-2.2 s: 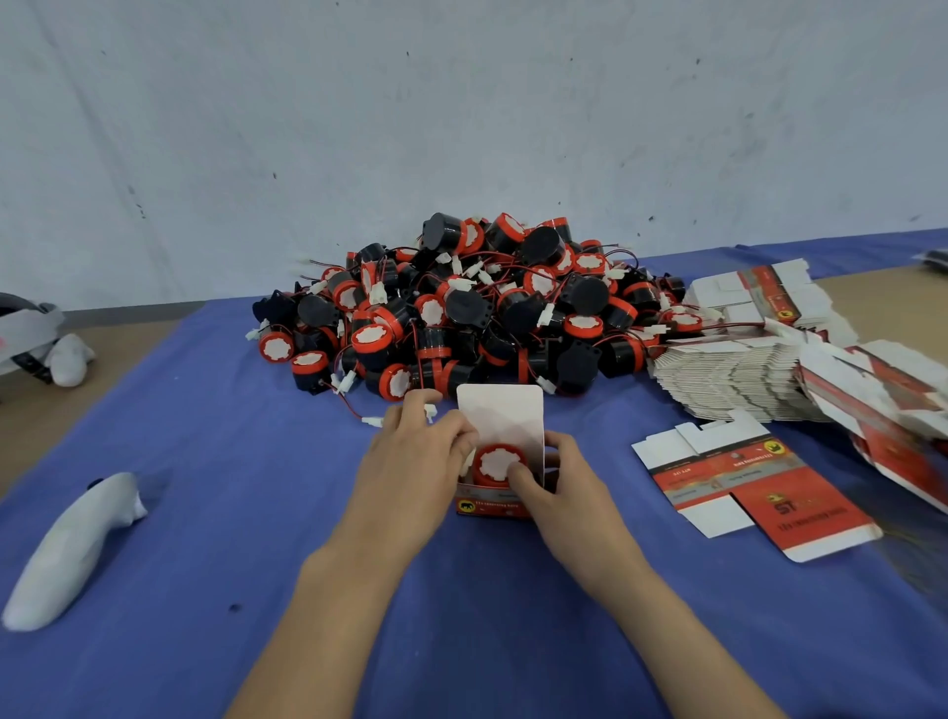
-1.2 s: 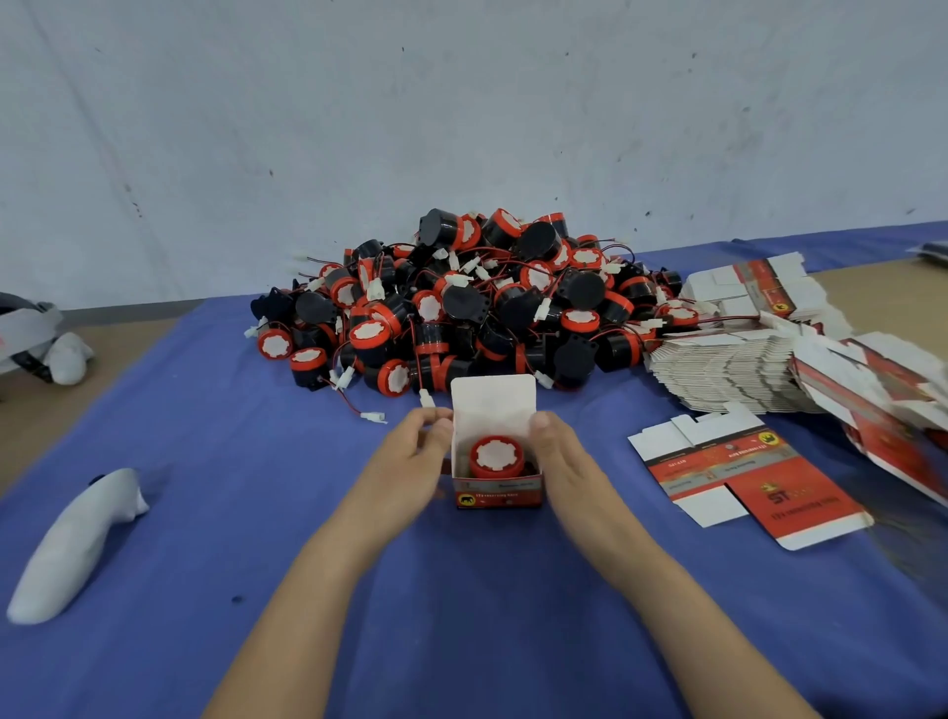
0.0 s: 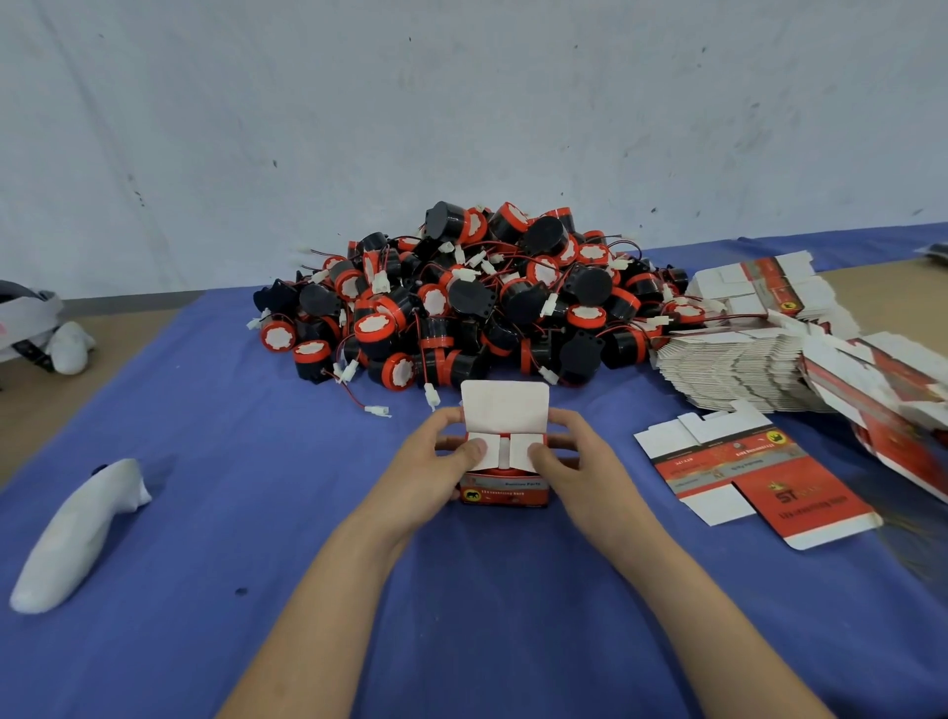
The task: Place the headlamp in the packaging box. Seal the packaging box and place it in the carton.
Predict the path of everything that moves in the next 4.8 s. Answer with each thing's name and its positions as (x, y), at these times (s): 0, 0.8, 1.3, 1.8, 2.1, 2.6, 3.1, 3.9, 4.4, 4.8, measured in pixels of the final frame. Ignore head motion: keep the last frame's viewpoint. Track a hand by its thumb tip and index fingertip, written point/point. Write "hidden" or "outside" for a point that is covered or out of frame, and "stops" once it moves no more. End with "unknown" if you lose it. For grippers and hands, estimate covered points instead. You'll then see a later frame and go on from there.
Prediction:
red and white packaging box: (504, 470) (506, 470) (503, 474) (506, 471) (509, 477) (509, 478) (508, 477) (514, 473) (508, 440) (524, 442)
left hand: (480, 434)/(483, 411) (459, 434)/(489, 435) (488, 455)/(515, 446) (502, 473)/(517, 447) (498, 448)/(521, 432) (500, 458)/(520, 437) (483, 452)/(517, 442) (479, 452)/(514, 448) (488, 402)/(484, 385) (518, 404)/(516, 395)
right hand: (533, 443)/(528, 416) (550, 436)/(524, 444) (510, 461)/(500, 461) (512, 470)/(501, 464) (515, 448)/(502, 440) (514, 456)/(502, 449) (530, 452)/(507, 450) (539, 487)/(511, 463) (531, 446)/(522, 417) (538, 414)/(537, 400)

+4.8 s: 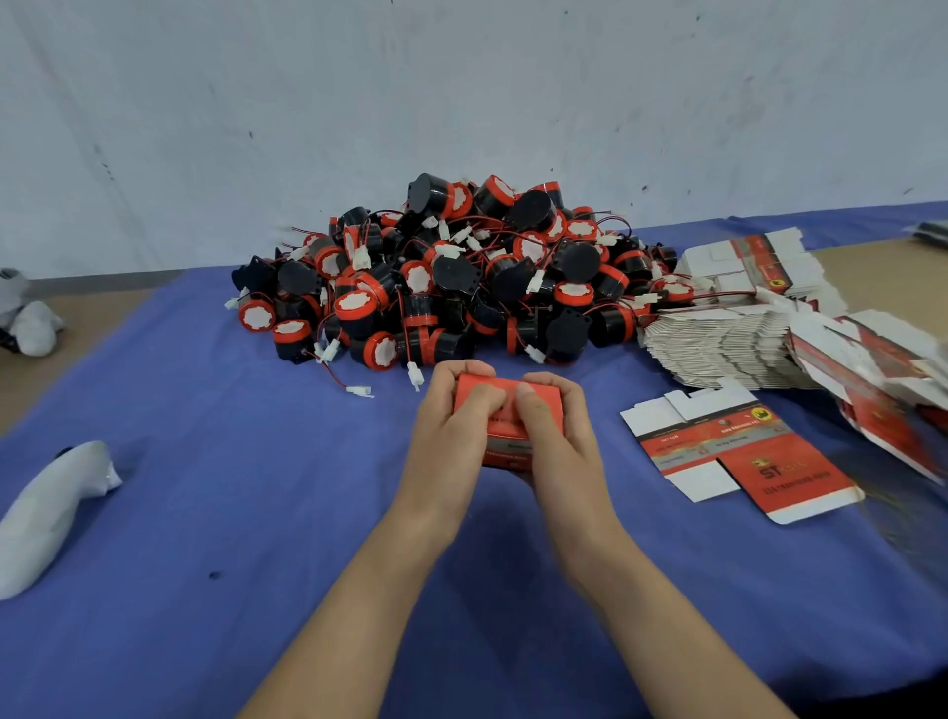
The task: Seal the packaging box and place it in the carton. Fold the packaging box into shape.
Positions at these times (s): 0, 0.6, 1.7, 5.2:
red and white packaging box: (507, 420) (509, 427) (523, 440) hidden
left hand: (500, 380)/(498, 371) (488, 374)/(512, 385) (492, 380)/(518, 395) (499, 409)/(517, 421)
right hand: (521, 391)/(519, 377) (553, 390)/(528, 387) (552, 390)/(517, 406) (530, 396)/(520, 386)

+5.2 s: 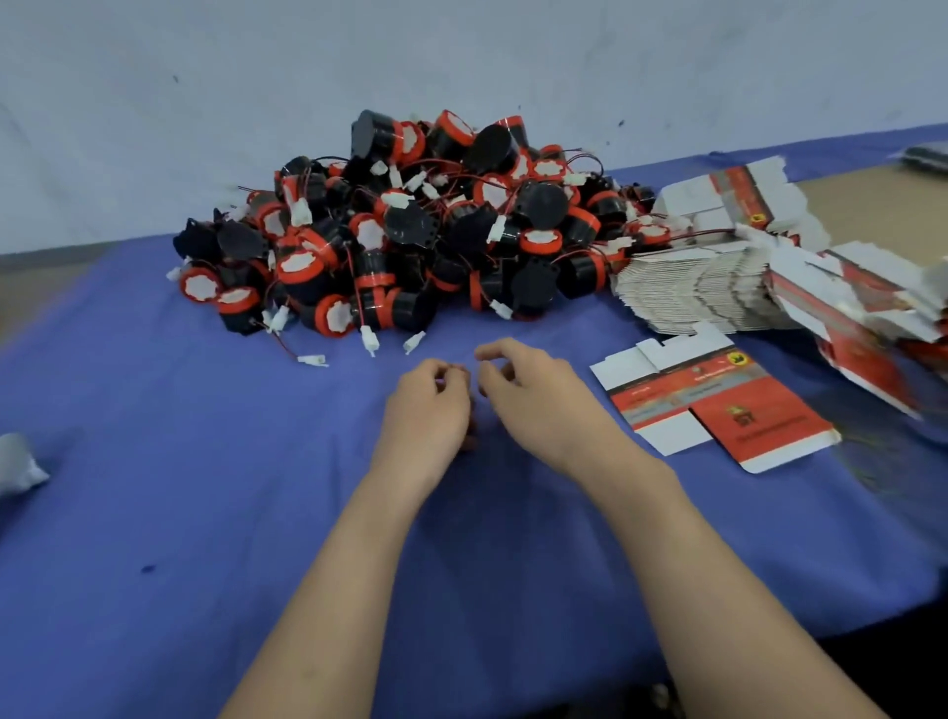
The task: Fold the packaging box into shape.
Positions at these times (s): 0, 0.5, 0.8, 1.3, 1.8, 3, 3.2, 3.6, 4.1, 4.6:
red and white packaging box: (711, 397) (710, 393) (695, 398) (596, 336) (531, 347) (539, 359) (527, 353) (469, 379) (456, 403) (499, 380)
left hand: (456, 371)/(477, 382) (468, 368)/(486, 383) (465, 374)/(484, 378) (556, 366)/(574, 349) (523, 364)/(483, 304) (528, 376)/(511, 315) (517, 380)/(493, 300) (501, 343)/(480, 284) (461, 387)/(462, 357) (447, 323)/(500, 332)
right hand: (487, 355)/(479, 345) (650, 367)/(725, 325) (631, 363)/(716, 320) (586, 292)/(626, 259) (586, 293)/(544, 245) (616, 284)/(545, 299) (614, 281)/(544, 315) (533, 323)/(501, 301) (472, 374)/(454, 325) (530, 366)/(502, 323)

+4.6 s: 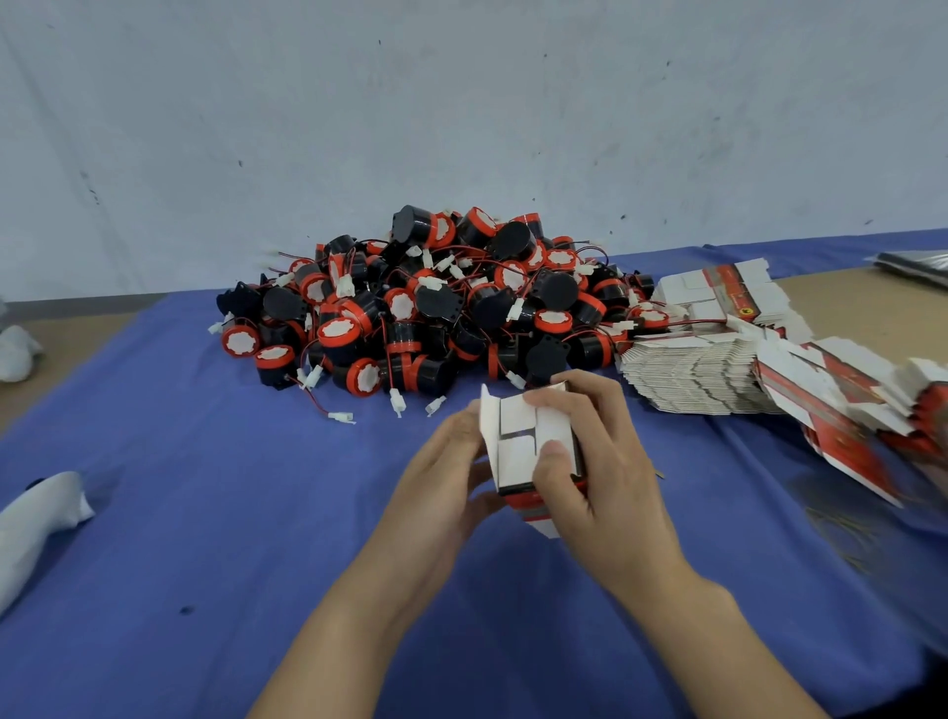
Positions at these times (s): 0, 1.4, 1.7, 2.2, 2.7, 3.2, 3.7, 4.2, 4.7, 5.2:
red and white packaging box: (533, 452) (513, 462) (507, 458) (517, 455) (516, 444) (494, 461) (515, 462) stops
red and black headlamp: (339, 338) (339, 338) (339, 338) (339, 338) (339, 338) (339, 338) (339, 338) (344, 331) (297, 282) (411, 335)
left hand: (483, 399)/(524, 406) (522, 438)/(526, 400) (511, 433)/(513, 390) (520, 428)/(523, 384) (503, 411)/(523, 403) (488, 502)/(528, 478) (473, 411)/(497, 378) (367, 339)/(324, 326) (325, 261)/(306, 285) (450, 341)/(385, 310)
right hand: (553, 439)/(527, 399) (494, 461)/(514, 383) (491, 463)/(516, 375) (513, 457)/(540, 370) (552, 440)/(541, 363) (534, 482)/(537, 406) (527, 484)/(526, 417) (535, 478)/(560, 394) (533, 471)/(565, 390) (593, 355)/(583, 313)

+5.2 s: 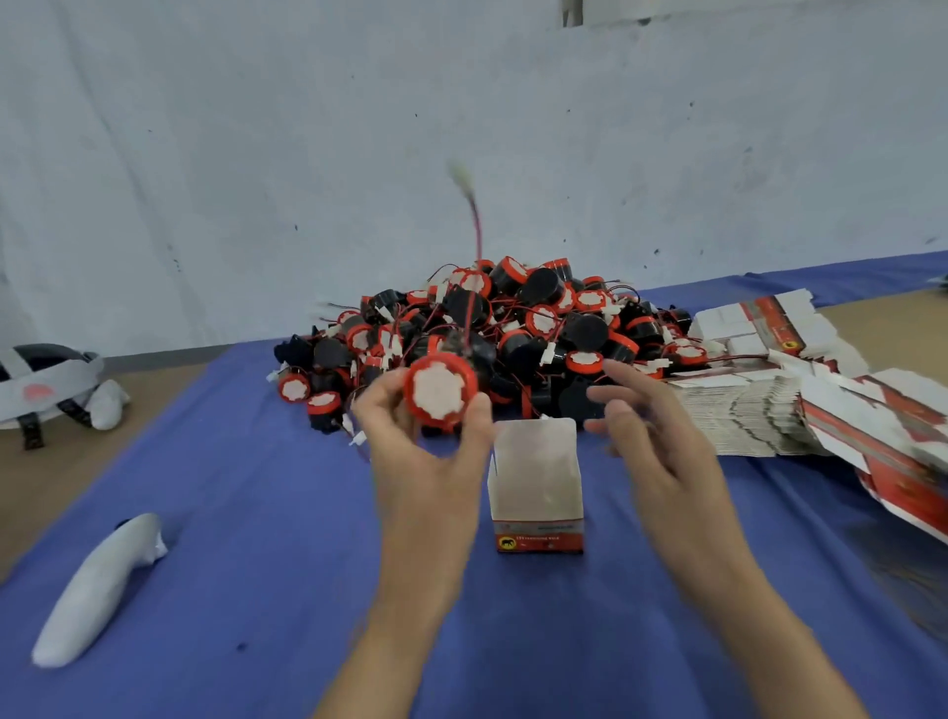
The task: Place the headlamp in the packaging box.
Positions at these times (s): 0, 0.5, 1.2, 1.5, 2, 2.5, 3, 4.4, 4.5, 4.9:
red and white packaging box: (538, 508) (538, 508) (538, 508) (538, 508) (538, 508) (538, 508) (529, 501) (517, 504) (516, 510) (515, 518)
red and black headlamp: (440, 391) (556, 480) (552, 467) (559, 458) (565, 433) (487, 426) (515, 454) (517, 504) stops
left hand: (476, 395)/(417, 369) (534, 471)/(571, 422) (509, 451)/(536, 414) (507, 438)/(524, 414) (547, 437)/(538, 397) (458, 419)/(463, 400) (482, 441)/(494, 421) (501, 498)/(504, 479) (499, 501)/(507, 475) (484, 512)/(487, 487)
right hand: (614, 405)/(603, 364) (524, 511)/(499, 433) (545, 480)/(550, 412) (577, 443)/(573, 401) (604, 422)/(587, 403) (610, 431)/(628, 382) (537, 532)/(557, 462) (511, 532)/(520, 486) stops

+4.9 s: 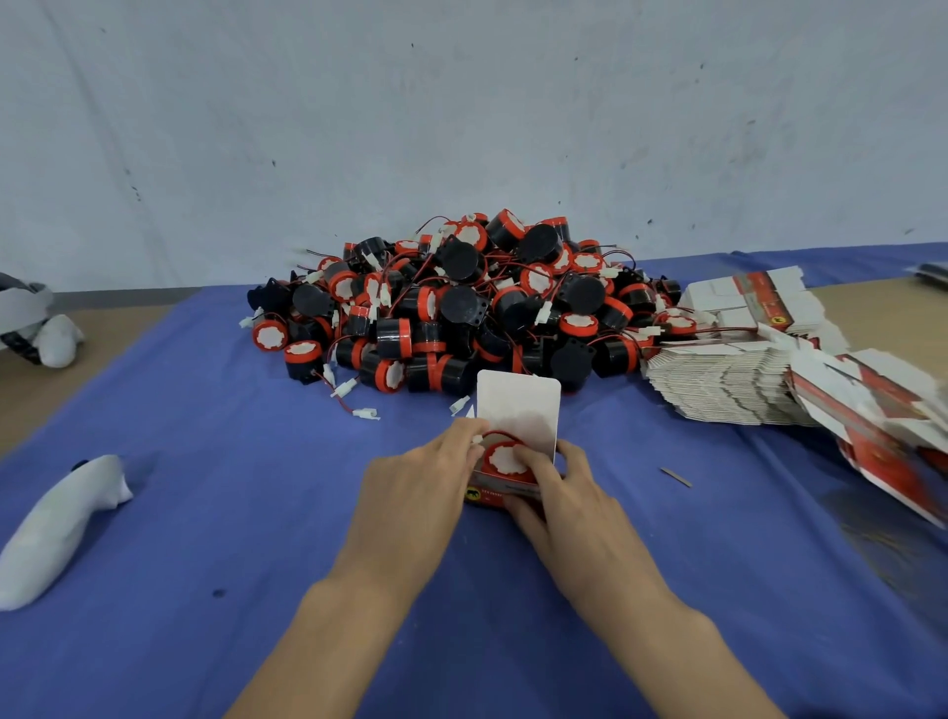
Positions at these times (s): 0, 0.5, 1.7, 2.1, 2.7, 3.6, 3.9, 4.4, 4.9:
red and white packaging box: (511, 471) (512, 472) (515, 468) (511, 473) (473, 447) (492, 480) stops
red and black headlamp: (507, 460) (509, 460) (515, 465) (507, 460) (483, 452) (489, 468) stops
left hand: (476, 465)/(481, 441) (491, 456)/(468, 459) (491, 483)/(511, 438) (460, 458)/(466, 454) (452, 463)/(486, 457) (427, 454)/(434, 461) (463, 449)/(480, 437) (438, 488)/(474, 444) (466, 443)/(450, 450)
right hand: (507, 489)/(512, 443) (509, 491)/(510, 449) (509, 489)/(513, 444) (510, 490)/(512, 447) (546, 544)/(488, 459) (491, 501)/(483, 451) stops

